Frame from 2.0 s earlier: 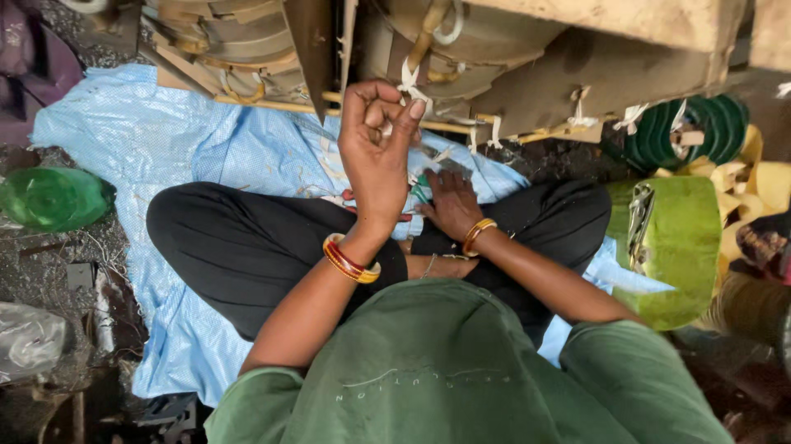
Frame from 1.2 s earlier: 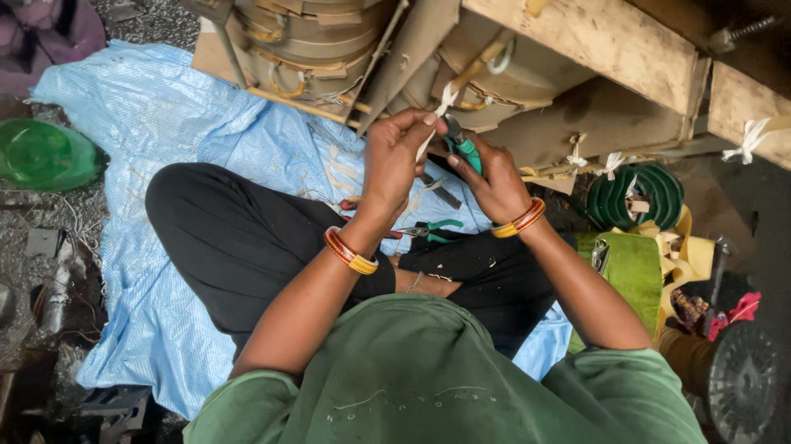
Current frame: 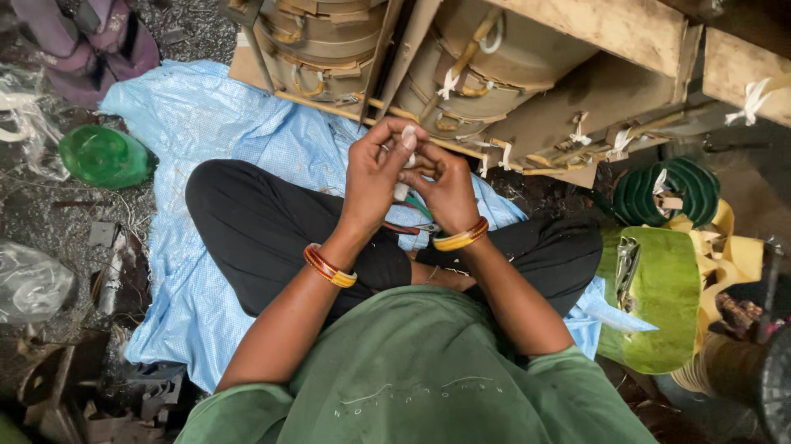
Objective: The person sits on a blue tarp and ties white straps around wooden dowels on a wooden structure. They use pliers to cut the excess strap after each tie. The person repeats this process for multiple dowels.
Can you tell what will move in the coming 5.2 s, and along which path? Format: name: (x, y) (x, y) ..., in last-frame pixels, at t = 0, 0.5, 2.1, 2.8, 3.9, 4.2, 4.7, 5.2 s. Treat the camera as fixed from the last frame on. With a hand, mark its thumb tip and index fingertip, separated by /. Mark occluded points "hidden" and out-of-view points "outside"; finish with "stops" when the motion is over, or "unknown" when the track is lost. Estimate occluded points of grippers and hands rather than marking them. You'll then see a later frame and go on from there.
white cloth strap: (407, 150) (417, 145) hidden (496, 19) (494, 12) (496, 6) (509, 1) (490, 32)
left hand: (409, 135)/(413, 131) (415, 187)/(398, 168) outside (479, 48)/(470, 32) (463, 15)/outside (453, 11)/(454, 22) (463, 35)/(471, 64) (467, 43)/(487, 52)
right hand: (400, 173)/(404, 144) (406, 170)/(415, 174) outside (499, 37)/(515, 39) (485, 45)/(501, 57) (513, 48)/(521, 35) outside (482, 74)/(491, 67)

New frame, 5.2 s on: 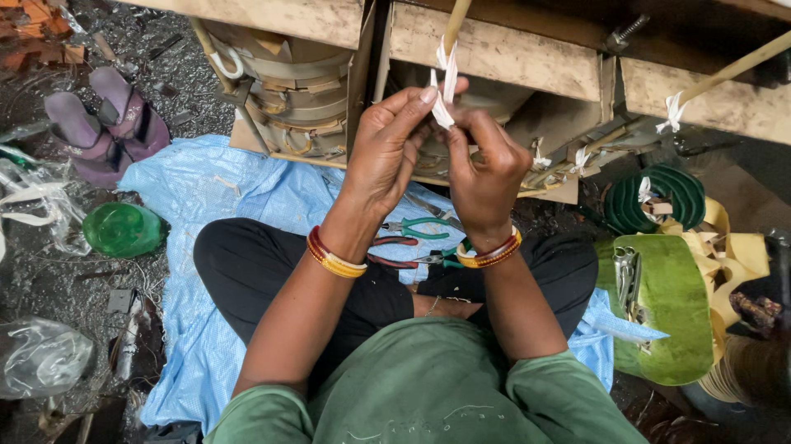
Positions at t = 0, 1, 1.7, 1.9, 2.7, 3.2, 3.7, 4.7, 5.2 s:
white cloth strap: (445, 84) (443, 71) (456, 65) (455, 62) (456, 62) (455, 72) (450, 68) (465, 79) (458, 56)
left hand: (427, 95)/(446, 99) (423, 94)/(435, 95) (452, 101)/(451, 96) (447, 99)/(448, 90) (424, 95)/(425, 79) (422, 97)/(419, 91) (453, 112)/(442, 101) (462, 106)/(453, 92) (437, 92)/(448, 49)
right hand: (444, 118)/(451, 111) (453, 91)/(444, 87) (460, 91)/(455, 85) (457, 85)/(451, 76) (478, 67)/(491, 70) (502, 101)/(488, 87) (483, 108)/(450, 76) (483, 84)/(474, 70) (470, 96)/(455, 85)

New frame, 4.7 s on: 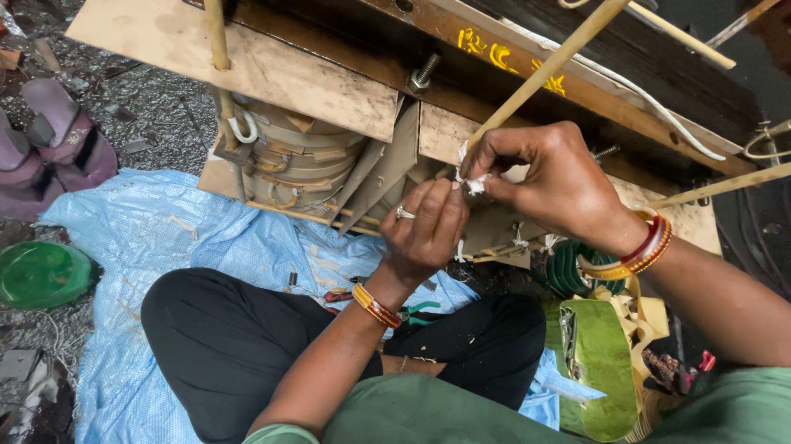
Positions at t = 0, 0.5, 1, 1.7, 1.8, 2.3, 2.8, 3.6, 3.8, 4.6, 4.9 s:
green-handled cutting pliers: hidden hidden hidden hidden hidden hidden hidden (376, 287) (388, 286) (444, 203) (441, 191)
white cloth strap: (467, 175) (463, 155) (464, 166) (466, 165) (465, 163) (469, 166) (475, 166) (487, 166) (485, 173) (465, 172) (460, 167)
left hand: (461, 196)/(456, 184) (444, 184)/(462, 154) (441, 195)/(441, 188) (443, 199)/(446, 202) (445, 207)/(444, 209) (440, 212)/(437, 215) (447, 193)/(419, 197) (459, 167)/(450, 151) (445, 177)/(444, 170) (431, 181)/(439, 193) (427, 174)/(429, 188)
right hand: (484, 182)/(478, 171) (473, 192)/(461, 181) (501, 187)/(498, 176) (494, 204)/(498, 202) (492, 201)/(496, 197) (483, 208)/(487, 198) (399, 304)/(393, 295) (384, 298)/(386, 273) (389, 304)/(390, 295) (440, 221)/(441, 205) (439, 209)/(452, 193)

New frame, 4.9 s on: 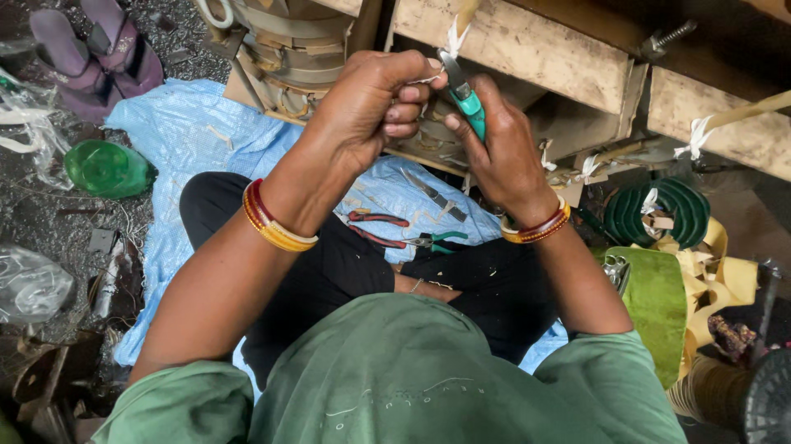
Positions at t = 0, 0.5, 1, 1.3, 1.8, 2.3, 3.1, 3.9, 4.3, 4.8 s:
green-handled cutting pliers: (463, 99) (458, 91) (418, 154) (396, 226) (428, 205) stops
roll of white strap: hidden hidden hidden hidden (697, 230) (649, 207) (617, 283) (409, 226) hidden hidden
white cloth strap: hidden hidden hidden hidden hidden hidden (610, 242) (311, 212) (324, 208) (332, 189)
left hand: (428, 67)/(431, 86) (425, 63)/(426, 82) (379, 100)/(383, 123) (299, 186)/(294, 185) (414, 264)/(424, 247) (507, 288)/(528, 285) (562, 286)/(602, 260) (251, 207)/(262, 200) (289, 194)/(292, 186) (316, 186)/(323, 181)
right hand: (448, 115)/(468, 97) (443, 108)/(458, 85) (407, 177)/(405, 175) (396, 233)/(404, 216) (627, 269)/(647, 268) (645, 202)/(660, 203) (579, 285)/(589, 272) (414, 233)/(415, 213) (368, 234)/(370, 188) (343, 203)/(349, 182)

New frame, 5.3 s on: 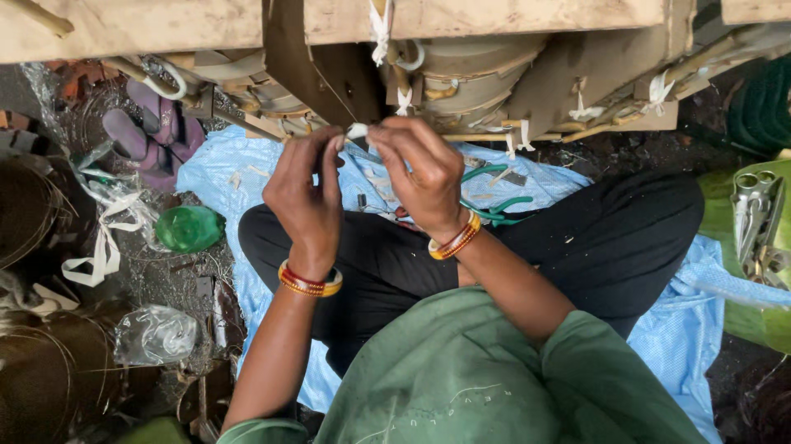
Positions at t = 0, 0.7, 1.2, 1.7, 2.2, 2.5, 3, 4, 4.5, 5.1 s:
white cloth strap: (356, 132) (352, 107) (365, 116) (380, 119) (360, 91) (358, 89) (342, 84) (367, 81) (362, 84) (357, 80)
left hand: (334, 140)/(331, 131) (344, 108)/(336, 87) (346, 101)/(337, 86) (346, 100)/(338, 81) (351, 94)/(338, 85) (356, 108)/(339, 91) (334, 114)/(318, 106) (327, 82)/(323, 75) (326, 81)/(317, 73) (326, 78)/(330, 70)
right hand: (378, 139)/(378, 130) (366, 102)/(364, 91) (373, 103)/(383, 105) (375, 99)/(376, 91) (372, 102)/(372, 93) (367, 113)/(350, 95) (356, 96)/(354, 82) (363, 98)/(362, 81) (370, 119)/(356, 89) (378, 120)/(361, 77)

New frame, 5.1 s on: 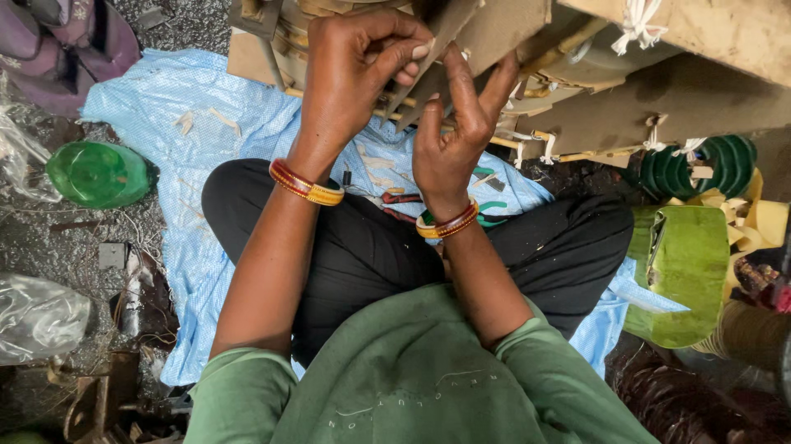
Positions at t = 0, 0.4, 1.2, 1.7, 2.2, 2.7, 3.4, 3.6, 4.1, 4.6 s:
white cloth strap: (445, 52) (446, 53) (432, 93) (422, 80) (427, 89) (448, 79) (444, 91) (440, 90) (448, 72) (445, 96)
left hand: (420, 38)/(425, 31) (413, 47)/(412, 34) (409, 116)/(421, 110) (418, 94)/(417, 98) (422, 107)/(413, 98) (380, 94)/(387, 82) (399, 131)/(392, 117) (418, 134)/(417, 123) (432, 108)/(434, 92) (436, 102)/(420, 80)
right hand: (441, 100)/(448, 49) (442, 100)/(451, 63) (434, 126)/(434, 109) (428, 97)/(421, 102) (444, 92)/(428, 97) (507, 91)/(497, 118) (464, 135)/(474, 129) (465, 119)/(467, 111) (449, 117)/(442, 102) (457, 117)/(447, 108)

